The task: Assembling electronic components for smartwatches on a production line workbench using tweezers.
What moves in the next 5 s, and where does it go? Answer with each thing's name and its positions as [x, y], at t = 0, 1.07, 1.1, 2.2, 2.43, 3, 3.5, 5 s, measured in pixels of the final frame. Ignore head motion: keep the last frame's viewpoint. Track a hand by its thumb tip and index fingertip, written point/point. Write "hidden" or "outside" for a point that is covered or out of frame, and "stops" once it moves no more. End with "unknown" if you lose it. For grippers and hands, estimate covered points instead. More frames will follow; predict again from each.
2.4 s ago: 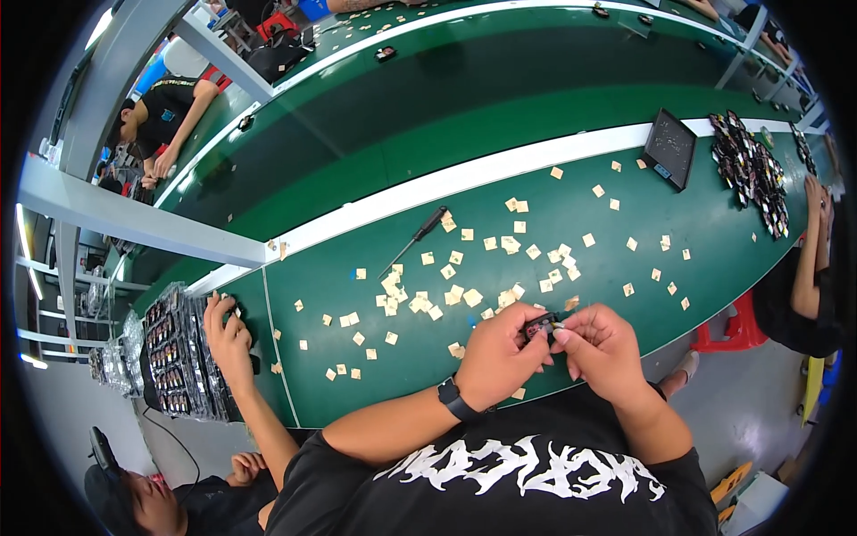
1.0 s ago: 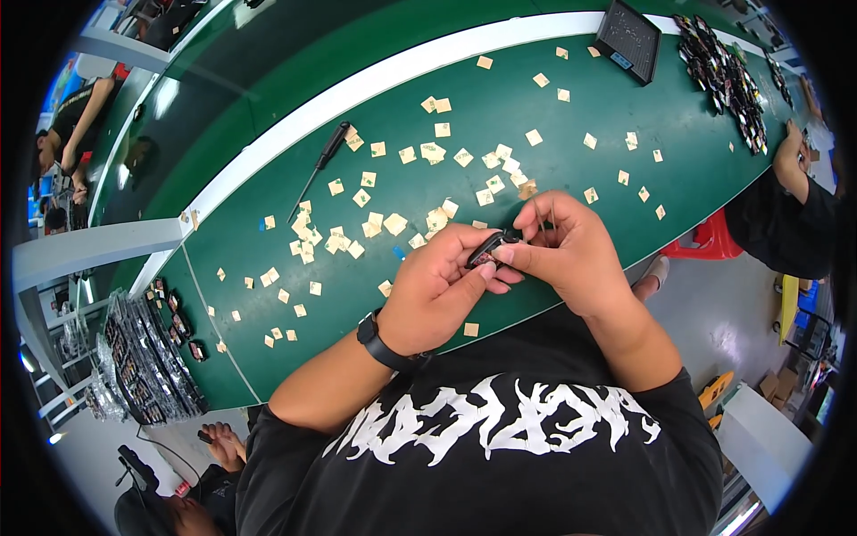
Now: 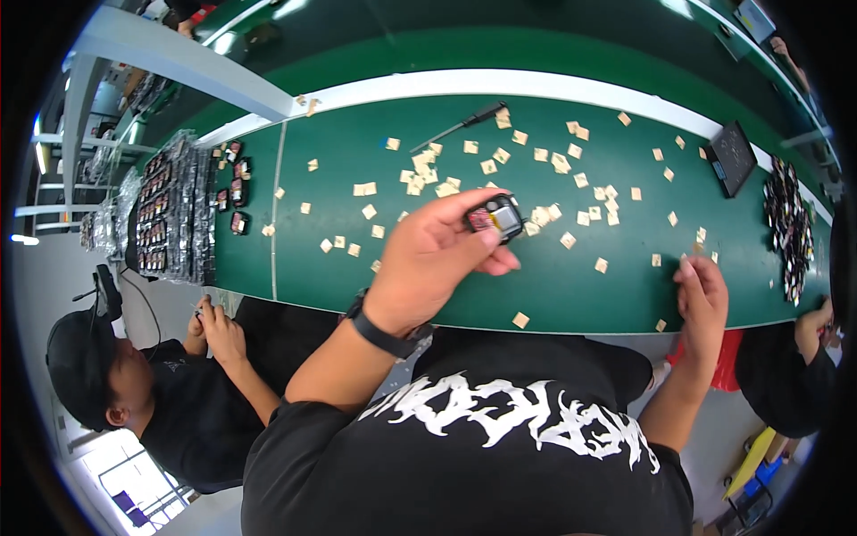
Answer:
black smartwatch case with red circuit board: [494, 218] [533, 295] [535, 297] [536, 307] [543, 306] [559, 315] [555, 320] [320, 227]
metal tweezers: [696, 257] hidden hidden [594, 360] [574, 365] [591, 346] [570, 352] [688, 247]
left hand: [497, 230]/[507, 194] [504, 315]/[533, 249] [505, 317]/[534, 252] [537, 318]/[544, 289] [545, 322]/[557, 298] [530, 336]/[566, 292] [519, 339]/[556, 298] [317, 233]/[307, 218]
right hand: [686, 267]/[682, 262] [652, 281]/[674, 302] [649, 285]/[673, 304] [560, 370]/[603, 335] [556, 351]/[564, 308] [583, 344]/[596, 327] [583, 351]/[593, 340] [689, 250]/[694, 249]

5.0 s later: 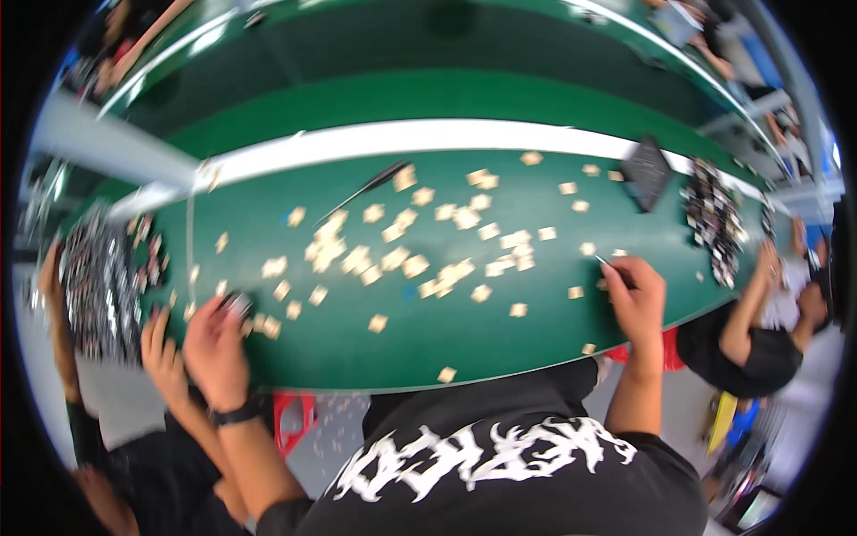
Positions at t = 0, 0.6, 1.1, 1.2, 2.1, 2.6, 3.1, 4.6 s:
black smartwatch case with red circuit board: [238, 306] [216, 302] [213, 300] stops
metal tweezers: [609, 267] [665, 257] [698, 251] [689, 247] [687, 228] [674, 219] [683, 221] [604, 344]
left hand: [236, 312]/[225, 296] [260, 321]/[216, 293] [238, 326]/[221, 301] [240, 324]/[222, 300] [258, 321]/[235, 299] [480, 343]/[483, 320] [585, 328]/[597, 333] [587, 287]/[587, 255]
right hand: [610, 270]/[615, 267] [701, 231]/[714, 231] [694, 239]/[704, 243] [686, 236]/[698, 238] [680, 230]/[702, 212] [680, 222]/[689, 207] [687, 227]/[691, 226] [603, 319]/[605, 315]

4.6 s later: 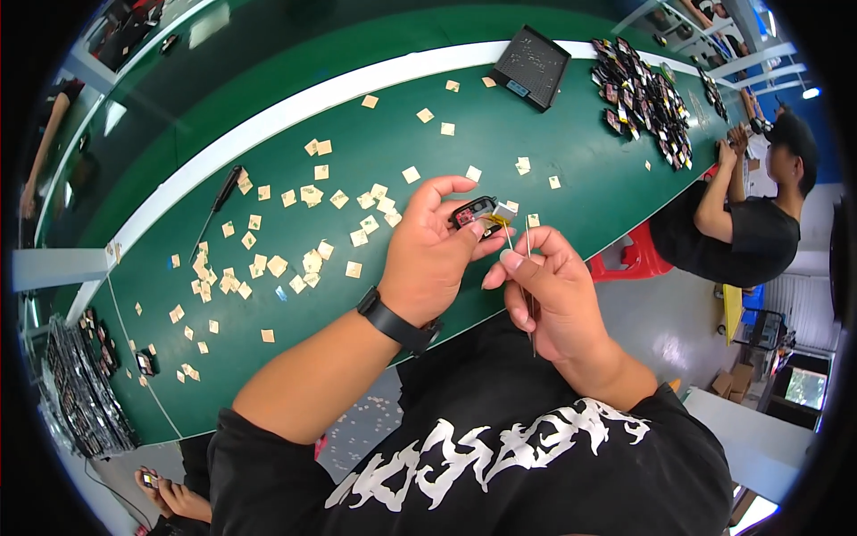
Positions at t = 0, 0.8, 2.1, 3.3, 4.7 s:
black smartwatch case with red circuit board: [473, 214] [484, 216] [478, 220] [485, 218] [177, 385]
metal tweezers: [526, 284] [533, 277] [540, 229] [533, 197] hidden
left hand: [482, 222]/[473, 185] [478, 212]/[491, 194] [483, 225]/[488, 204] [488, 230]/[491, 200] [438, 198]/[444, 174]
right hand: [513, 254]/[517, 249] [512, 236]/[522, 239] [504, 234]/[510, 227] [504, 214]/[516, 202] [633, 181]/[644, 173]

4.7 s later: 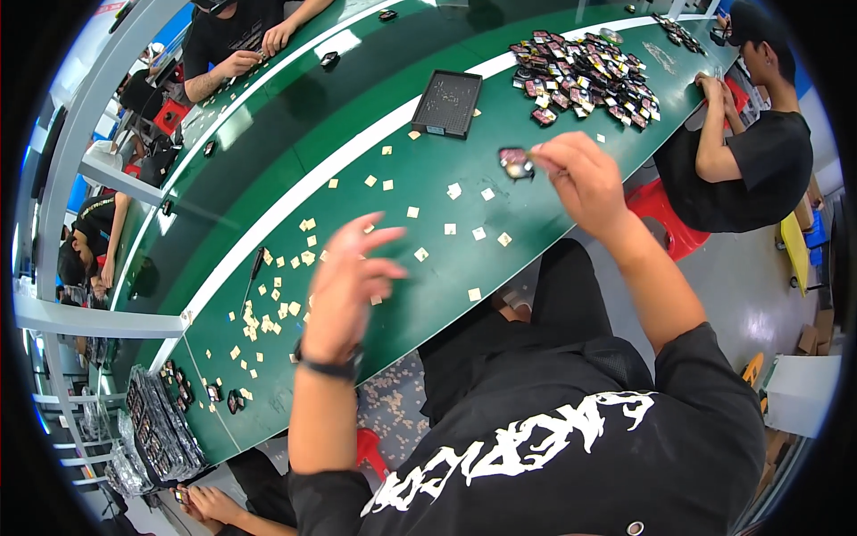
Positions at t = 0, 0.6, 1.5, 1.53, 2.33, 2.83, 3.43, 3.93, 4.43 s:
black smartwatch case with red circuit board: [516, 162] [445, 204] [450, 207] [447, 206] [452, 208] [463, 206] [471, 213] [486, 225] [469, 214]
metal tweezers: hidden [501, 248] [481, 231] [480, 230] [499, 212] [503, 197] [500, 200] [505, 210] hidden
left hand: [348, 238]/[375, 220] [454, 210]/[454, 187] [451, 215]/[454, 189] [450, 214]/[453, 188] [454, 212]/[458, 192] [462, 217]/[466, 191] [470, 222]/[473, 202] [478, 233]/[484, 223] [457, 217]/[476, 197]
right hand: [544, 160]/[542, 148] [499, 239]/[495, 239] [467, 224]/[483, 224] [469, 225]/[485, 224] [468, 213]/[470, 212] [469, 208]/[480, 207] [475, 208]/[480, 202] [492, 222]/[490, 222] [562, 125]/[561, 110]

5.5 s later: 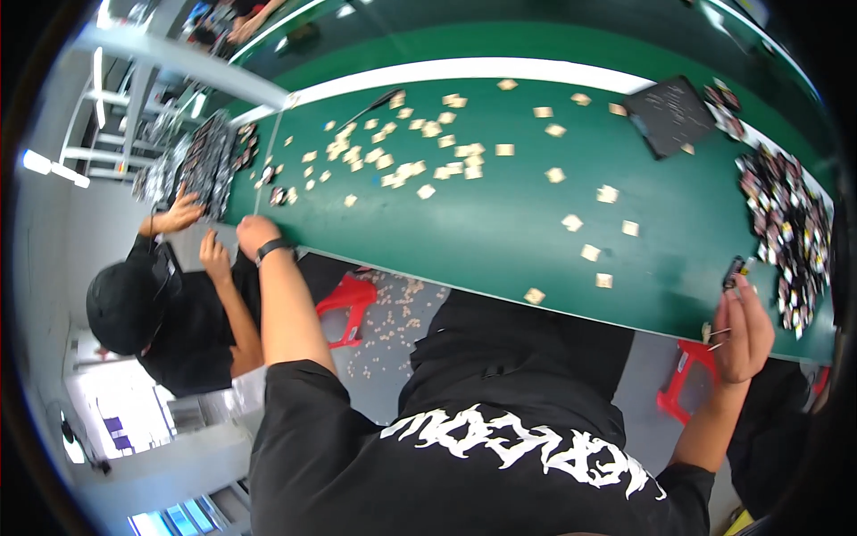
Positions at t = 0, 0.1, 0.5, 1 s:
black smartwatch case with red circuit board: [735, 273] [727, 291] [691, 329] [565, 306]
metal tweezers: [720, 338] [711, 358] [670, 398] [577, 385]
left hand: [256, 215]/[263, 220] [254, 226]/[256, 231] [240, 204]/[239, 219] [482, 253]/[525, 242]
right hand: [729, 297]/[736, 294] [718, 313]/[726, 311] [687, 355]/[695, 354] [590, 346]/[589, 338]

